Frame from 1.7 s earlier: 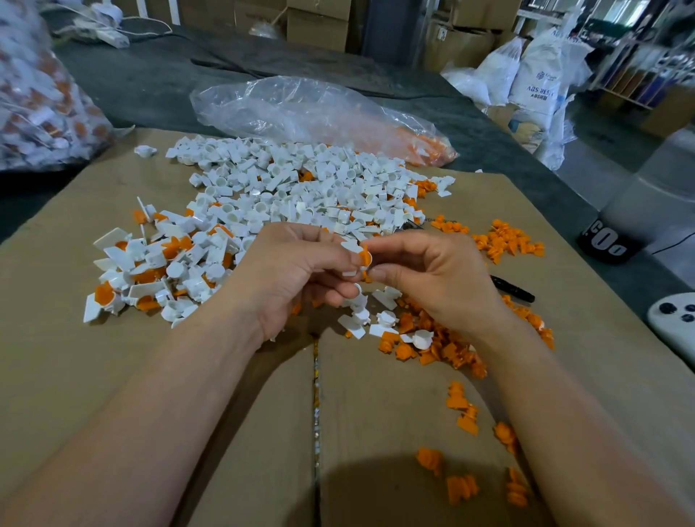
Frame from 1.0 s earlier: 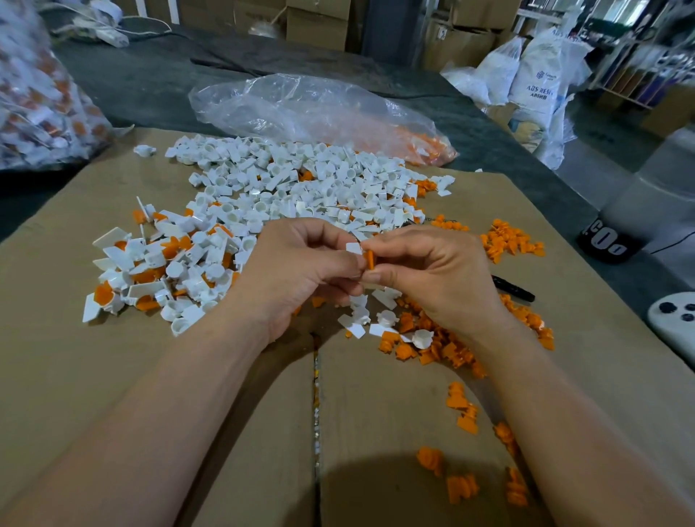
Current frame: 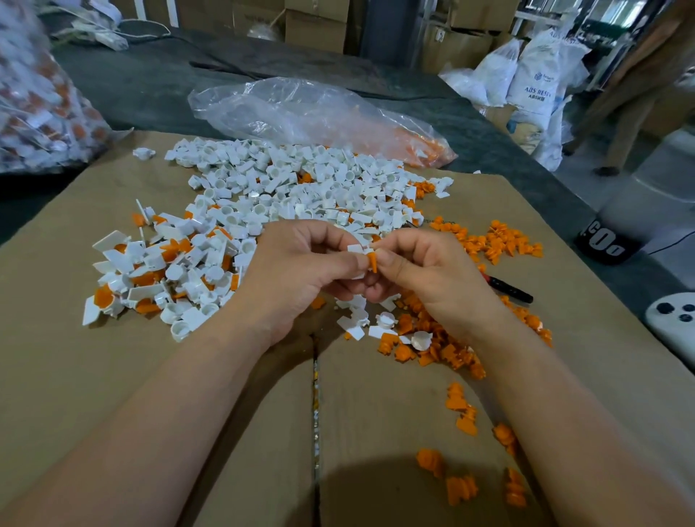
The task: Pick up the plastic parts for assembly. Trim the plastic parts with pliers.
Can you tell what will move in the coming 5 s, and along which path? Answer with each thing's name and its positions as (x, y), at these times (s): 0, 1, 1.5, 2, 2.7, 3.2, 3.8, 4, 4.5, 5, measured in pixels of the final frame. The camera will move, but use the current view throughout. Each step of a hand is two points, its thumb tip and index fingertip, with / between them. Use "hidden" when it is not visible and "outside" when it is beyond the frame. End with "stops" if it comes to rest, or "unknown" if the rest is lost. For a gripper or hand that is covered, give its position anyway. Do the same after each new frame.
pliers with red and black handles: (504, 287) (504, 287) (504, 287) (504, 287) (434, 270) (443, 247) (405, 234) (389, 239) (385, 247) (373, 252)
white plastic part with orange insert: (366, 256) (359, 261) (359, 262) (354, 255) (353, 251) (341, 238) (319, 213) (317, 210) (321, 214) (311, 218)
left hand: (369, 264)/(363, 257) (357, 268)/(354, 266) (359, 270)/(354, 268) (356, 264)/(349, 259) (358, 261)/(351, 253) (347, 244)/(339, 242) (324, 216)/(322, 217) (322, 214)/(320, 214) (326, 218)/(324, 217) (316, 222)/(317, 224)
right hand: (368, 255)/(362, 264) (359, 271)/(359, 223) (360, 272)/(358, 229) (400, 230)/(398, 212) (416, 290)/(444, 262) (448, 266)/(450, 252) (415, 263)/(397, 222) (401, 272)/(387, 226) (400, 284)/(380, 260) (387, 282)/(382, 277)

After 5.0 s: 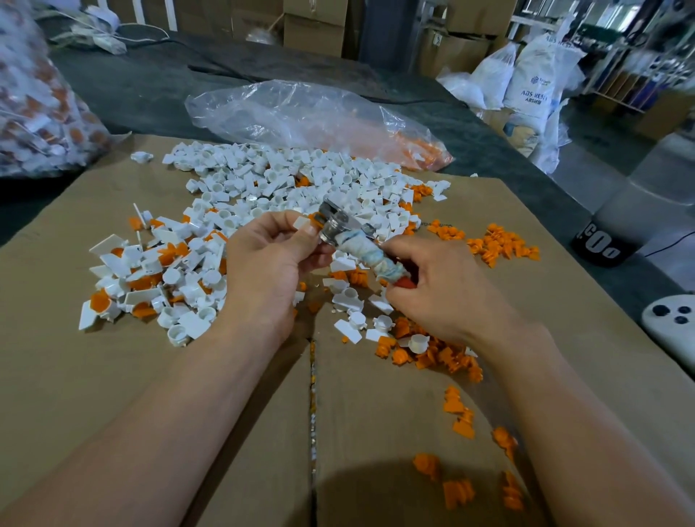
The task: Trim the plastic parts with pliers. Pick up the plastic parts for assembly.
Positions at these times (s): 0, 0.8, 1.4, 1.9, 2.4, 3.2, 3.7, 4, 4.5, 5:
pliers with red and black handles: (371, 255) (366, 257) (413, 237) (435, 247) (432, 255) (430, 266) (432, 267) (506, 295) stops
white plastic part with orange insert: (309, 222) (306, 224) (289, 207) (204, 192) hidden hidden hidden hidden hidden hidden
small white plastic part: hidden hidden hidden hidden hidden hidden (307, 260) (313, 246) (330, 247) (346, 258)
left hand: (314, 226)/(316, 228) (314, 232)/(313, 230) (290, 212)/(285, 197) (209, 198)/(207, 192) (234, 213)/(192, 183) (292, 260)/(305, 239) (296, 251)/(309, 230) (319, 240)/(322, 234) (339, 248)/(342, 225) (356, 276)/(355, 244)
right hand: (386, 285)/(380, 280) (378, 286)/(388, 287) (398, 261)/(410, 228) (414, 268)/(445, 230) (407, 276)/(438, 247) (401, 272)/(431, 238) (405, 270)/(432, 239) (415, 258)/(435, 232) (393, 299)/(382, 278) (391, 253)/(393, 244)

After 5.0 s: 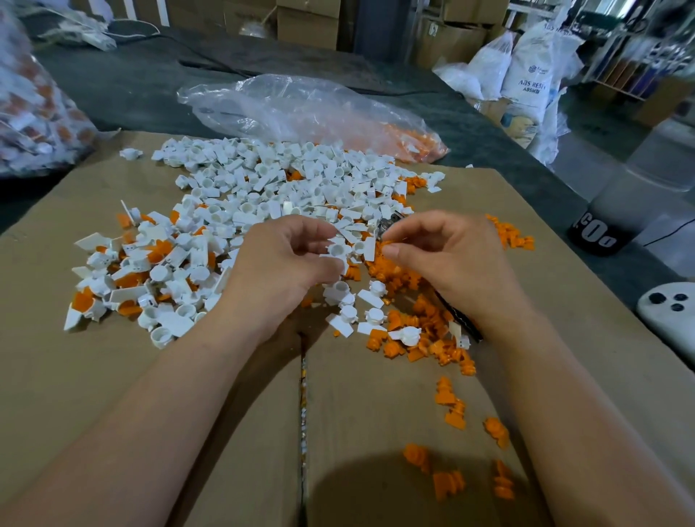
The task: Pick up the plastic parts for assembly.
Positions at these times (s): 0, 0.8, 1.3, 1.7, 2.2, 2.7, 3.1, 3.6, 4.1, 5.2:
small white plastic part: (336, 251) (347, 253) (352, 255) (347, 246) (346, 250) (339, 246) (341, 251) stops
small orange plastic insert: (382, 246) (363, 246) (366, 253) (362, 244) (358, 257) (349, 251) (355, 254) stops
left hand: (346, 269)/(344, 236) (363, 270)/(365, 236) (363, 274)/(364, 243) (352, 254)/(365, 232) (356, 258)/(358, 243) (344, 258)/(343, 254) (353, 266)/(347, 255) stops
right hand: (380, 245)/(381, 236) (358, 245)/(359, 244) (360, 257)/(361, 253) (351, 257)/(359, 235) (342, 273)/(346, 241) (348, 270)/(342, 223) (351, 270)/(347, 222) (349, 270)/(344, 250) (346, 274)/(346, 247) (350, 269)/(347, 216)

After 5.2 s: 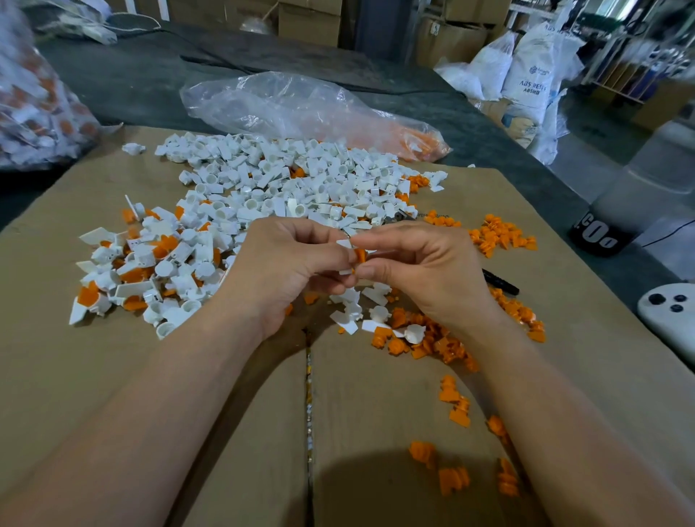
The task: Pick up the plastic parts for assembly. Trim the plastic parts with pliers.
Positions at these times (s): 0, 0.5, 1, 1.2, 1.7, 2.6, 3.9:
pliers with red and black handles: (497, 281) (497, 281) (497, 281) (497, 281) (426, 257) (421, 208) (373, 243)
small white plastic part: (347, 249) (347, 251) (346, 252) (343, 245) (337, 239) (317, 220) (299, 211)
small orange plastic insert: (361, 255) (361, 258) (359, 259) (356, 252) (349, 244) (331, 220) (311, 208)
left hand: (356, 262)/(354, 256) (358, 267)/(354, 258) (353, 268)/(353, 259) (353, 260)/(346, 254) (349, 251)/(342, 245) (328, 225)/(324, 222) (313, 213)/(313, 211)
right hand: (357, 266)/(354, 214) (355, 269)/(353, 222) (355, 270)/(351, 223) (360, 260)/(354, 217) (418, 279)/(439, 266) (434, 239)/(422, 207) (377, 269)/(375, 262)

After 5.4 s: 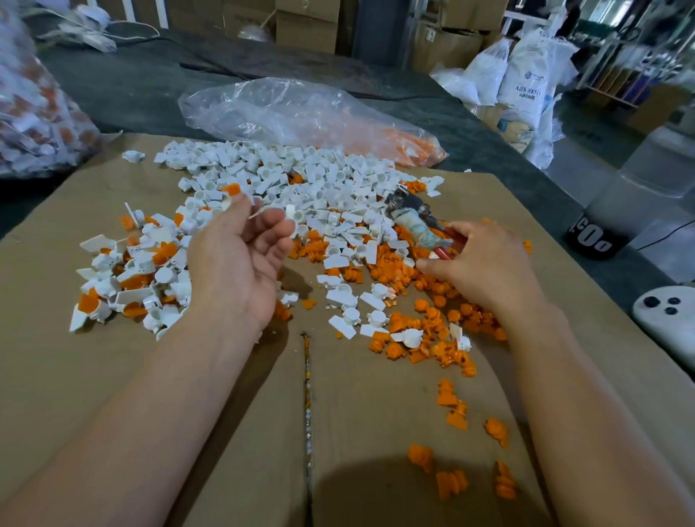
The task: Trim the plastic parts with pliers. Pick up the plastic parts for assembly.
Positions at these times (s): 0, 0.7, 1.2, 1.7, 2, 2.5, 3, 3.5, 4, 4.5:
pliers with red and black handles: (424, 231) (428, 246) (427, 257) (426, 261) (488, 284) stops
small white plastic part: (225, 195) (141, 220) (78, 239) stops
small orange plastic insert: (231, 189) (142, 213) (74, 231) stops
small white plastic part: hidden hidden hidden (328, 267) (331, 248) (327, 252) (337, 252) (336, 245) (344, 251) (345, 249)
small orange plastic insert: hidden hidden hidden hidden hidden hidden hidden (373, 239) (358, 255) (357, 256)
left hand: (243, 194)/(262, 201) (235, 198)/(242, 190) (319, 272)/(353, 234) (316, 252)/(331, 247) (321, 230)/(336, 230) (335, 247)/(333, 231) (332, 252)/(340, 239) (333, 249)/(337, 243) (346, 260)/(353, 249) (345, 259)/(358, 249)
right hand: (413, 254)/(441, 227) (414, 265)/(446, 254) (403, 266)/(438, 253) (406, 263)/(437, 239) (399, 231)/(400, 216) (348, 278)/(336, 257) (353, 274)/(340, 262) (367, 243)/(361, 216) (348, 261)/(360, 252) (343, 271)/(352, 226)

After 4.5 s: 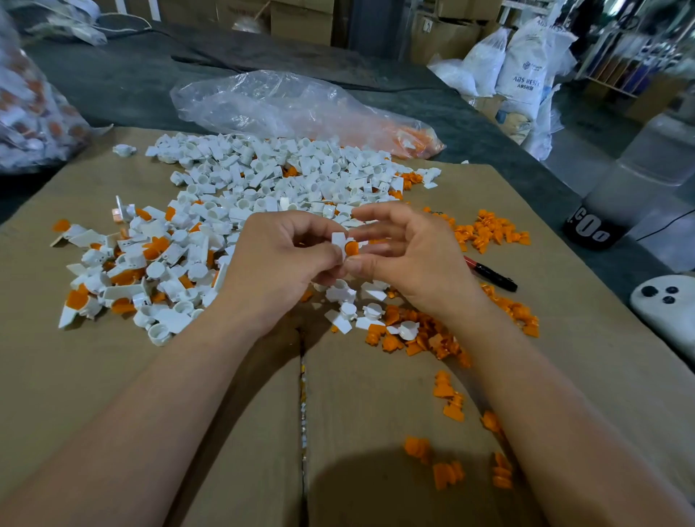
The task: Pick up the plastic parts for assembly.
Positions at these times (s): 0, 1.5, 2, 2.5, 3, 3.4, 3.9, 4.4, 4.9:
pliers with red and black handles: (485, 272) (485, 272) (485, 272) (485, 272) (485, 272) (485, 272) (485, 272) (485, 272) (423, 251)
small white plastic part: (340, 241) (340, 239) (340, 242) (332, 238) (337, 240) (338, 237) (339, 239) (327, 232) (325, 230)
small orange plastic insert: (352, 248) (353, 249) (353, 252) (345, 241) (350, 245) (352, 245) (353, 248) (342, 237) (338, 234)
left hand: (340, 251)/(352, 240) (351, 250)/(349, 242) (346, 254)/(346, 249) (342, 250)/(336, 247) (346, 255)/(343, 249) (348, 250)/(346, 244) (349, 251)/(348, 243) (338, 244)/(338, 238) (336, 241)/(336, 234)
right hand: (338, 263)/(346, 218) (354, 242)/(339, 233) (351, 246)/(341, 242) (344, 266)/(334, 219) (343, 261)/(334, 221) (343, 261)/(347, 233) (343, 262)/(353, 240) (427, 210)/(433, 213) (403, 279)/(437, 265)

